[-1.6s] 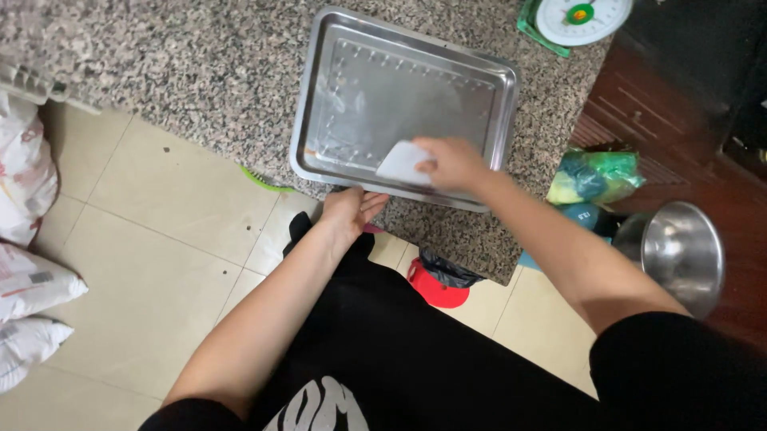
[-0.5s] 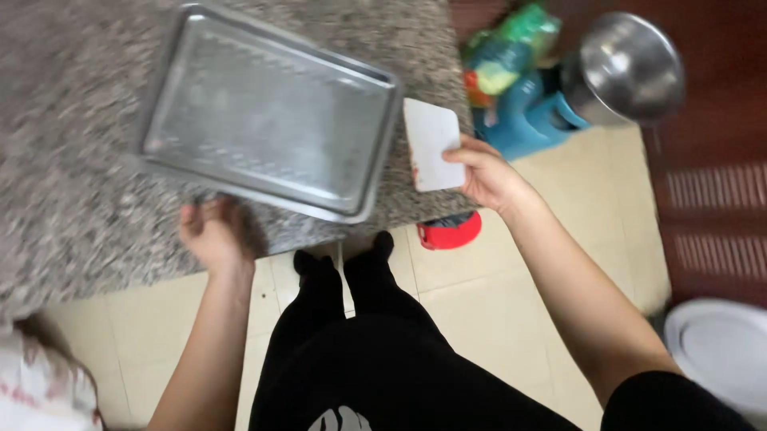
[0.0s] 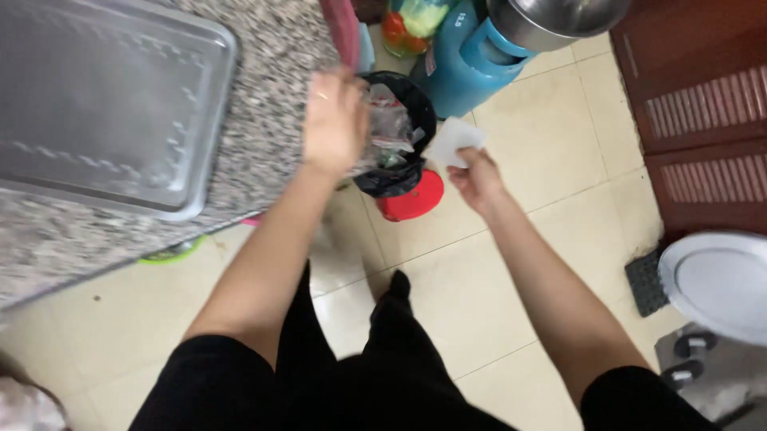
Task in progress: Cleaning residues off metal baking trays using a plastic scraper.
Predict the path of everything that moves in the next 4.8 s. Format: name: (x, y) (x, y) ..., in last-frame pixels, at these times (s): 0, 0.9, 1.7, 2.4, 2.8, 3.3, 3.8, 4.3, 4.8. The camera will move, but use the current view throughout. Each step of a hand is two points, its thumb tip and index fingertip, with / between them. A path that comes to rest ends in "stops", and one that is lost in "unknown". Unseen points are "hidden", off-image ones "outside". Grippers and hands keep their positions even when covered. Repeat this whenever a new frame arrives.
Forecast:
white plastic scraper: (454, 144) (381, 174) (483, 178) (633, 141) (601, 62) (557, 84) (763, 150) outside outside
small rounded-corner steel tray: (96, 102) (96, 102) (96, 102) (96, 102) (20, 107) (44, 83) (454, 61) (683, 80) outside
left hand: (363, 108)/(363, 82) (360, 86)/(360, 53) (361, 93)/(352, 61) (367, 92)/(337, 78) (182, 198)/(151, 217) (127, 170)/(120, 183) (472, 134)/(471, 127) (732, 81)/(730, 82) outside
right hand: (462, 153)/(461, 145) (380, 185)/(381, 167) (491, 188)/(481, 189) (643, 156)/(627, 156) (607, 77)/(589, 74) (565, 89)/(556, 99) (757, 160)/(744, 154) outside outside

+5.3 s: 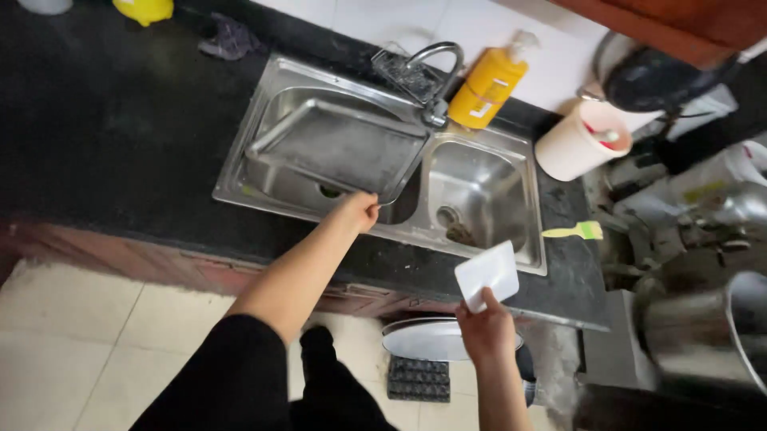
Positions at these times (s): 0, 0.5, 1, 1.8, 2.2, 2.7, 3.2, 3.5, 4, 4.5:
white plastic scraper: (487, 275) (473, 206) (437, 224) (141, 233) outside outside outside outside outside outside
small rounded-corner steel tray: (339, 150) (343, 162) (327, 195) hidden hidden hidden hidden hidden hidden hidden
left hand: (381, 187)/(366, 185) (385, 191)/(384, 189) (355, 206)/(358, 208) outside outside outside outside outside outside outside
right hand: (488, 283)/(478, 285) (475, 213)/(471, 219) (439, 234)/(432, 234) (157, 236)/(151, 240) outside outside outside outside outside outside

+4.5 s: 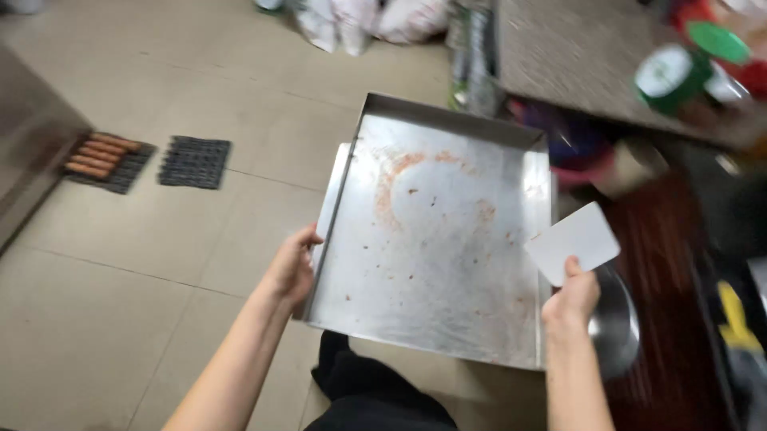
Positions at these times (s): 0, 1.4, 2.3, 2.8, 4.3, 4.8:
white plastic scraper: (573, 244) (531, 66) (561, 28) (565, 62) (562, 25) (518, 9)
large square steel baking tray: (434, 230) (458, 57) (520, 64) (516, 56) (521, 45) (529, 25)
left hand: (320, 241)/(322, 222) (403, 1)/(407, 10) (463, 19)/(462, 25) outside outside/(527, 0) outside
right hand: (576, 255)/(581, 256) (526, 66)/(529, 77) (555, 27)/(563, 34) (550, 61)/(557, 68) (559, 26)/(564, 27) (519, 9)/(523, 10)

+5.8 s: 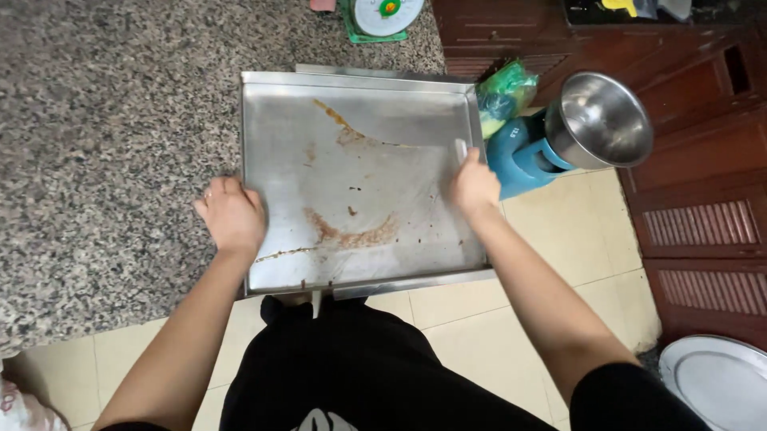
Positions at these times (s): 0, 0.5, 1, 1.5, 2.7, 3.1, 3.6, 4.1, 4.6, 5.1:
white plastic scraper: (461, 153) (463, 143) (333, 111) (306, 187) (483, 193) (429, 181) (361, 183) (369, 271) (457, 233) (488, 218)
right hand: (466, 172)/(469, 164) (465, 158)/(467, 148) (346, 124)/(347, 111) (329, 187)/(309, 179) (482, 214)/(491, 202) (432, 203)/(435, 191) (385, 192)/(359, 177) (393, 274)/(366, 259) (458, 242)/(466, 232) (486, 246)/(489, 229)

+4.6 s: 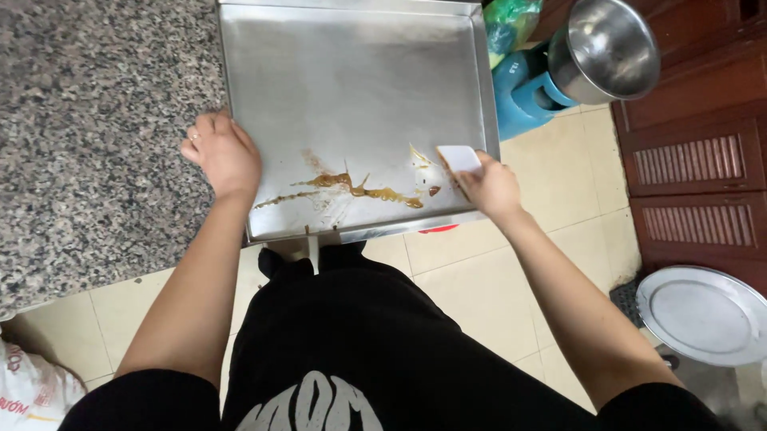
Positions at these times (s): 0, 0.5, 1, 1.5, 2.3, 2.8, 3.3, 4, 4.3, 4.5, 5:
white plastic scraper: (459, 165) (491, 149) (430, 156) (339, 160) (472, 124) (367, 170) (437, 113) (444, 186) (424, 142) (419, 149) (395, 174)
right hand: (461, 174)/(468, 164) (489, 179)/(492, 162) (435, 181)/(438, 152) (355, 188)/(351, 155) (474, 149)/(478, 124) (385, 192)/(382, 158) (457, 112)/(450, 107) (460, 189)/(453, 185) (437, 153)/(428, 140) (434, 155)/(424, 138) (399, 180)/(389, 165)

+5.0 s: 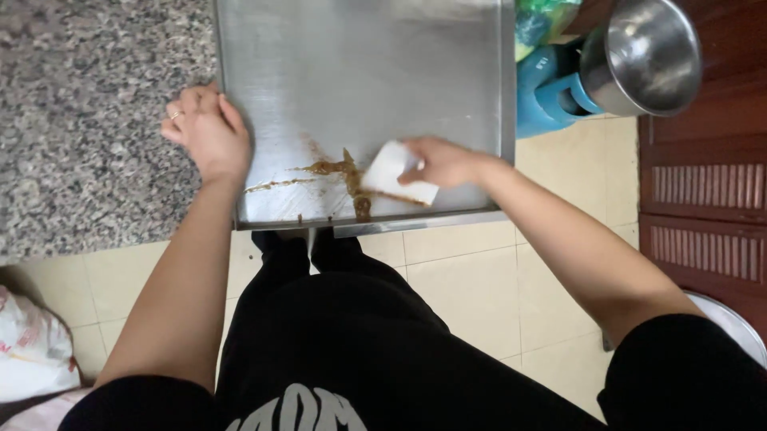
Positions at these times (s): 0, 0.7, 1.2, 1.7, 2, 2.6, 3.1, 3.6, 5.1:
white plastic scraper: (398, 175) (341, 166) (342, 204) (360, 181) (385, 165) (572, 123) (509, 136) (448, 157) (377, 49)
large square steel baking tray: (366, 96) (369, 99) (371, 101) (371, 93) (369, 102) (330, 59) stops
left hand: (220, 99)/(221, 87) (223, 104)/(220, 81) (224, 103)/(224, 85) (227, 100)/(221, 79) (235, 94)/(232, 82) (511, 226)/(532, 213) (513, 197)/(507, 190) (499, 191)/(499, 186) (282, 182)/(240, 176)
right hand: (402, 182)/(393, 164) (362, 170)/(346, 158) (359, 207)/(336, 185) (371, 177)/(349, 168) (402, 166)/(391, 147) (582, 135)/(573, 117) (518, 132)/(512, 135) (437, 163)/(447, 149) (385, 55)/(387, 24)

